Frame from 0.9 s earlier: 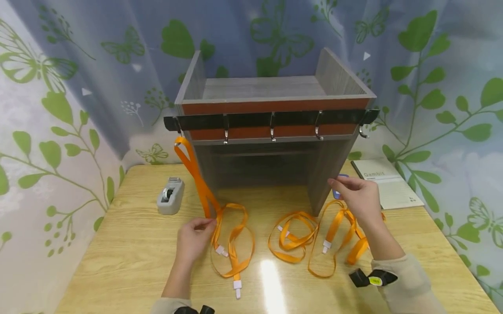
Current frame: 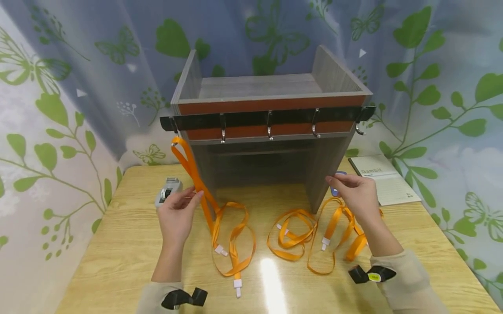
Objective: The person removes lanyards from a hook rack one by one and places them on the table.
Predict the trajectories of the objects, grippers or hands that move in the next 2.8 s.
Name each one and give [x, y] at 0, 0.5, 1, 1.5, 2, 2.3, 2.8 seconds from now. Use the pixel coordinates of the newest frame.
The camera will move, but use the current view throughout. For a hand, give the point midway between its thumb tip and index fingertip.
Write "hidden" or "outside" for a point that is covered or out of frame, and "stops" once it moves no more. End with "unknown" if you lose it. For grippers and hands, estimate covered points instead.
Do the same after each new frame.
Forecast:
orange lanyard with white clip: [201, 188] [200, 187] [195, 183] [189, 200] [182, 220] [184, 229] [180, 242]
left hand: [203, 189] [201, 185] [193, 176] [179, 177] [172, 196] [172, 207] [175, 225]

